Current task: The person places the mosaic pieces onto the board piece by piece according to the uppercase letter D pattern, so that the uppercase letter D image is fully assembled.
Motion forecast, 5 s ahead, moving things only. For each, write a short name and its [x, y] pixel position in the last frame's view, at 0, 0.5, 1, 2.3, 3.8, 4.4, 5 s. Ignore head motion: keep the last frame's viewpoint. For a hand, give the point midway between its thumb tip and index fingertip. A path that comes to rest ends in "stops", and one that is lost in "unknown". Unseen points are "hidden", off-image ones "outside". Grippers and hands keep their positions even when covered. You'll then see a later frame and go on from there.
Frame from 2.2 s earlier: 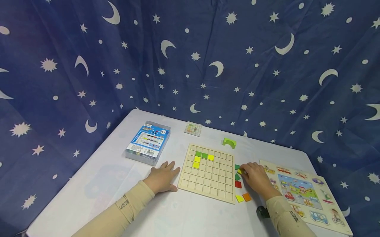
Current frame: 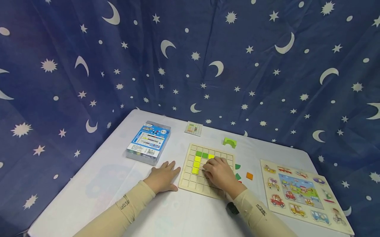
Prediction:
orange square tile: [249, 176] [249, 176] [249, 176] [194, 178] stops
left hand: [178, 179] [178, 179] [178, 179] [178, 179] [176, 183] [173, 186] [172, 186]
right hand: [204, 170] [242, 174] [247, 177] [193, 177] [240, 192] [245, 197] [245, 196]

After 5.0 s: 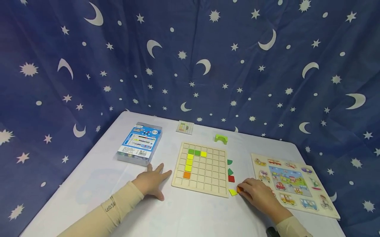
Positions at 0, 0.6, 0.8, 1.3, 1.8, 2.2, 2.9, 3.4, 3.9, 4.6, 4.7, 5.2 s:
orange square tile: [240, 190] [200, 177] [194, 176] stops
yellow quarter-circle tile: [233, 192] [233, 192] [233, 192] [233, 192] [233, 192] [231, 191] [234, 190] [234, 188] [205, 176] [200, 176] stops
right hand: [237, 190] [199, 179] [193, 178] [193, 176] [228, 180] [229, 191] [232, 191] [232, 189] [205, 177] [200, 177] [204, 175] [230, 179]

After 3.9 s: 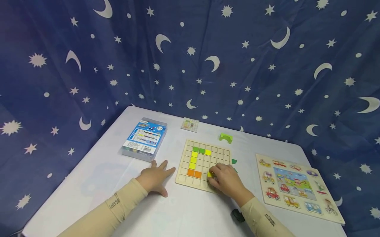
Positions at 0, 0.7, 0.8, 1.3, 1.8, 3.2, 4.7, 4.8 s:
red square tile: [236, 178] [236, 178] [236, 178] [237, 178] [237, 180] [213, 165] stops
right hand: [210, 176] [204, 176] [208, 174] [234, 178] [235, 181] [220, 163] [238, 169] [238, 170]

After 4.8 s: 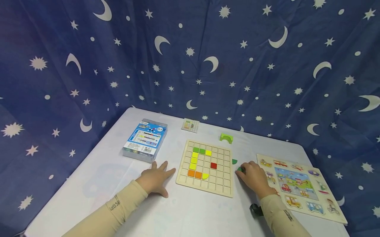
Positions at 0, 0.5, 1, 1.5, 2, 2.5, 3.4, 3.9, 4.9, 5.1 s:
green quarter-circle tile: [240, 169] [239, 168] [241, 170] [240, 167] [214, 171] stops
right hand: [239, 170] [237, 168] [240, 171] [236, 168] [210, 172] [210, 172] [211, 173] [230, 164] [234, 161] [233, 160]

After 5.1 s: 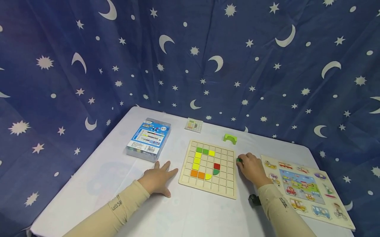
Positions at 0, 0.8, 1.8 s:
green quarter-circle tile: [239, 160] [218, 159] [217, 161]
right hand: [236, 160] [215, 160] [218, 158]

